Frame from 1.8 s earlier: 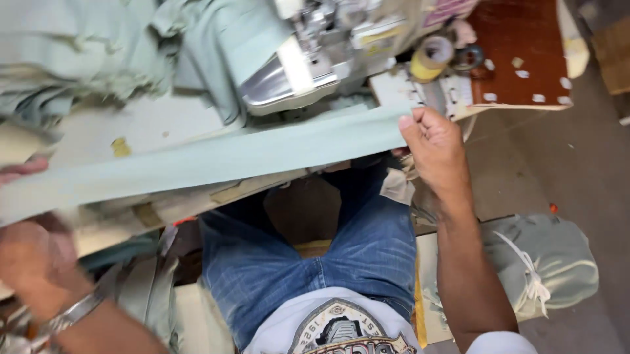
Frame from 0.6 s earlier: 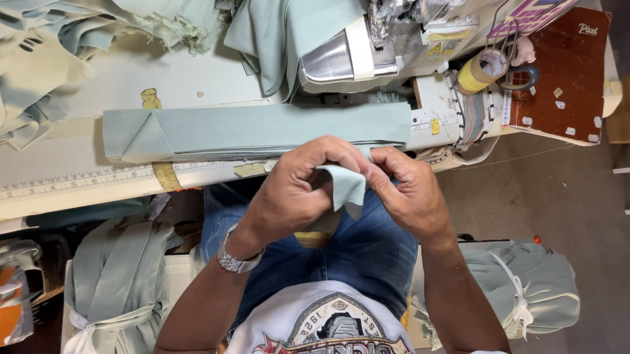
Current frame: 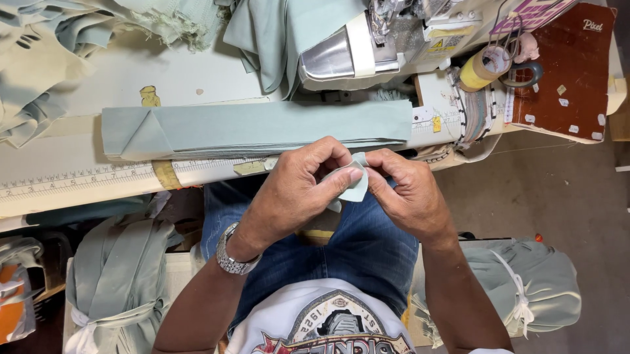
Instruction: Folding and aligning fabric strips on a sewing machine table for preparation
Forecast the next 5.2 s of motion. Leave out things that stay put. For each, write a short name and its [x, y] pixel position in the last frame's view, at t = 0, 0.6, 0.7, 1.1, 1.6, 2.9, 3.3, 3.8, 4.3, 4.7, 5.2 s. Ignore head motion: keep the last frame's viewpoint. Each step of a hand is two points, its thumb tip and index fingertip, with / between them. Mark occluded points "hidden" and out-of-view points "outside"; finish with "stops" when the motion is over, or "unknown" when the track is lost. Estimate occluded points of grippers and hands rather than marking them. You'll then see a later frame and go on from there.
pale green fabric strip: [352, 185] [344, 172] [341, 172] [361, 160] [371, 64] [313, 5] stops
pale green fabric strip: [256, 127] [256, 127] [256, 127] [256, 127] [256, 127] [261, 128] [274, 131] [273, 157] [385, 202] [366, 196] [371, 152]
left hand: [355, 173]/[350, 177] [357, 173]/[348, 162] [357, 172]/[350, 157] [356, 160]/[356, 125] [357, 43]/[368, 43] [403, 126]/[398, 121] [341, 135]/[352, 110] [111, 163]/[121, 134] [385, 170]/[380, 171] [373, 167]/[363, 166] [385, 110]/[388, 99]
right hand: [363, 169]/[352, 169] [356, 176]/[345, 175] [352, 171]/[346, 176] [381, 133]/[369, 140] [394, 66]/[405, 58] [440, 138]/[436, 135] [418, 123]/[406, 134] [488, 129]/[480, 136] [389, 165]/[375, 166] [376, 168]/[363, 171] [401, 111]/[393, 106]

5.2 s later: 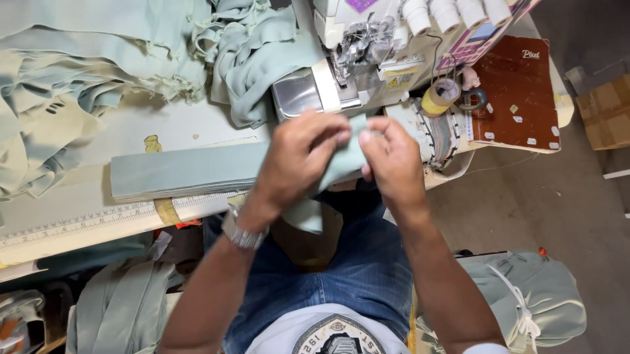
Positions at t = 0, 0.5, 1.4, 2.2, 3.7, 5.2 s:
pale green fabric strip: [337, 169] [329, 101] [289, 59] [289, 59] [289, 59] hidden
pale green fabric strip: [231, 165] [231, 165] [244, 161] [247, 160] [318, 207] [292, 50]
pale green fabric strip: hidden hidden hidden hidden [242, 163] [276, 160]
left hand: [346, 134]/[348, 125] [325, 73]/[322, 76] [374, 151]/[370, 146] [334, 182]/[316, 139] [331, 182]/[321, 182] [300, 79]/[289, 64]
right hand: [363, 134]/[358, 130] [352, 95]/[359, 97] [406, 158]/[403, 156] [364, 132]/[369, 139] [337, 186]/[325, 187] [355, 141]/[365, 141]

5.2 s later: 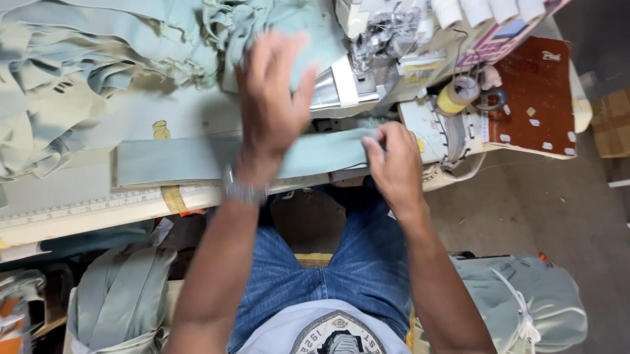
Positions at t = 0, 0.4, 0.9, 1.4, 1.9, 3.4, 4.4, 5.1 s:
pale green fabric strip: [310, 41] [298, 56] [298, 56] [298, 56] [298, 56] hidden hidden hidden
pale green fabric strip: [285, 155] [328, 142] [335, 205] [338, 209] [346, 178] [297, 60] stops
pale green fabric strip: hidden hidden [249, 156] [249, 156] [249, 156] [249, 156] [258, 155] [281, 192]
brown Pixel notebook: [532, 96] [532, 96] [532, 96] [532, 96] [532, 96] [552, 73] [537, 79] [537, 79]
left hand: [317, 73]/[306, 56] [157, 166]/[174, 125] [316, 188]/[331, 187] [345, 183]/[342, 186] [349, 153]/[351, 142] [295, 209]/[299, 202] [384, 156]/[389, 142] [220, 177]/[215, 171]
right hand: [367, 139]/[377, 140] [479, 126]/[482, 123] [367, 181]/[360, 180] [352, 186]/[342, 183] [373, 152]/[365, 146] [528, 137]/[546, 129] [394, 152]/[388, 149] [386, 175]/[381, 166]

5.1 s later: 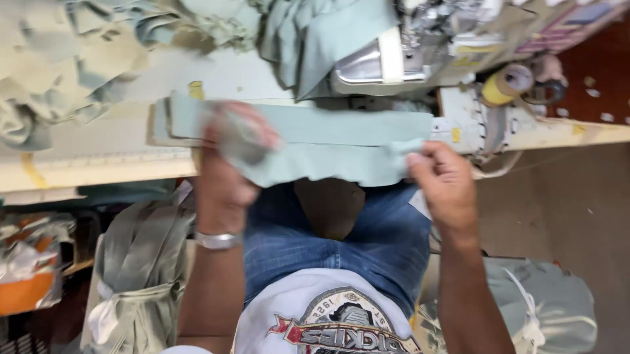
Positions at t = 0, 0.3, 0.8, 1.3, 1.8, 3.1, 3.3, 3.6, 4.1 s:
pale green fabric strip: [310, 162] [387, 207] [366, 203] [400, 80] [374, 40] [354, 26] stops
pale green fabric strip: [305, 124] [305, 124] [305, 124] [305, 124] [305, 124] [351, 116] [329, 120] [361, 141] [384, 178]
left hand: [257, 138]/[254, 131] [395, 189]/[393, 185] [383, 194]/[379, 168] [405, 61]/[410, 68] [381, 20]/[381, 24] [262, 125]/[279, 87] [144, 98]/[143, 76] [307, 125]/[311, 115] [404, 154]/[394, 158]
right hand: [417, 158]/[413, 149] [400, 184]/[390, 181] [389, 196]/[376, 192] [422, 83]/[427, 73] [414, 72]/[423, 72] [499, 112]/[505, 147] [501, 122]/[508, 126] [414, 143]/[409, 148] [402, 154]/[393, 155]

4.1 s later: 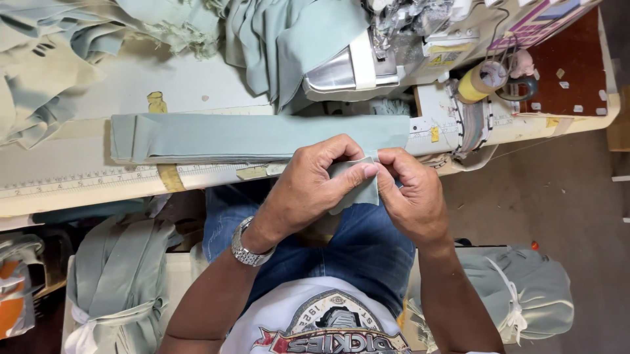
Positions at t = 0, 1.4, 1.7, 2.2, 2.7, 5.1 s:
pale green fabric strip: [356, 189] [349, 25] [331, 5] [325, 22] stops
pale green fabric strip: [261, 136] [261, 136] [261, 136] [257, 133] [254, 132] [378, 215]
left hand: [374, 165]/[364, 169] [346, 11]/[345, 12] [315, 16]/outside [398, 134]/[393, 133] [388, 128]/[391, 127] [170, 168]/[198, 156]
right hand: [373, 162]/[364, 162] [386, 60]/[395, 67] [420, 131]/[423, 130] [437, 142]/[432, 140] [400, 127]/[394, 125] unknown

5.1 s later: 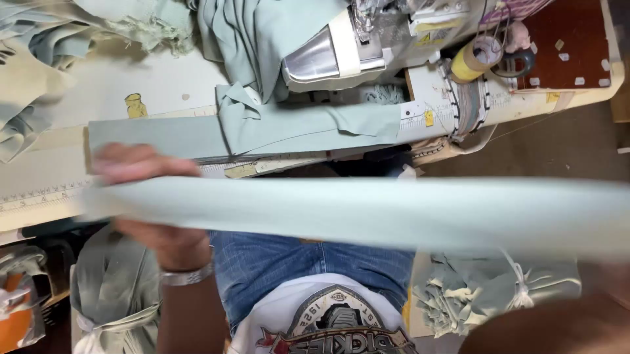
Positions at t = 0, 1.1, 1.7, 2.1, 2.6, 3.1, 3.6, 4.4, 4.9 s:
pale green fabric strip: [364, 211] [332, 183] [340, 55] [326, 16] [290, 19] stops
pale green fabric strip: [290, 126] [290, 126] [290, 126] [290, 126] [285, 129] [425, 216] [494, 260] [419, 208] [308, 179]
left hand: [138, 179]/[166, 165] [335, 162]/[332, 132] [324, 31]/[341, 20] [312, 6]/[314, 17] [376, 148]/[372, 138] [254, 145]/[254, 125] [346, 235]/[367, 207] [350, 226]/[384, 191] [113, 206]/[105, 193]

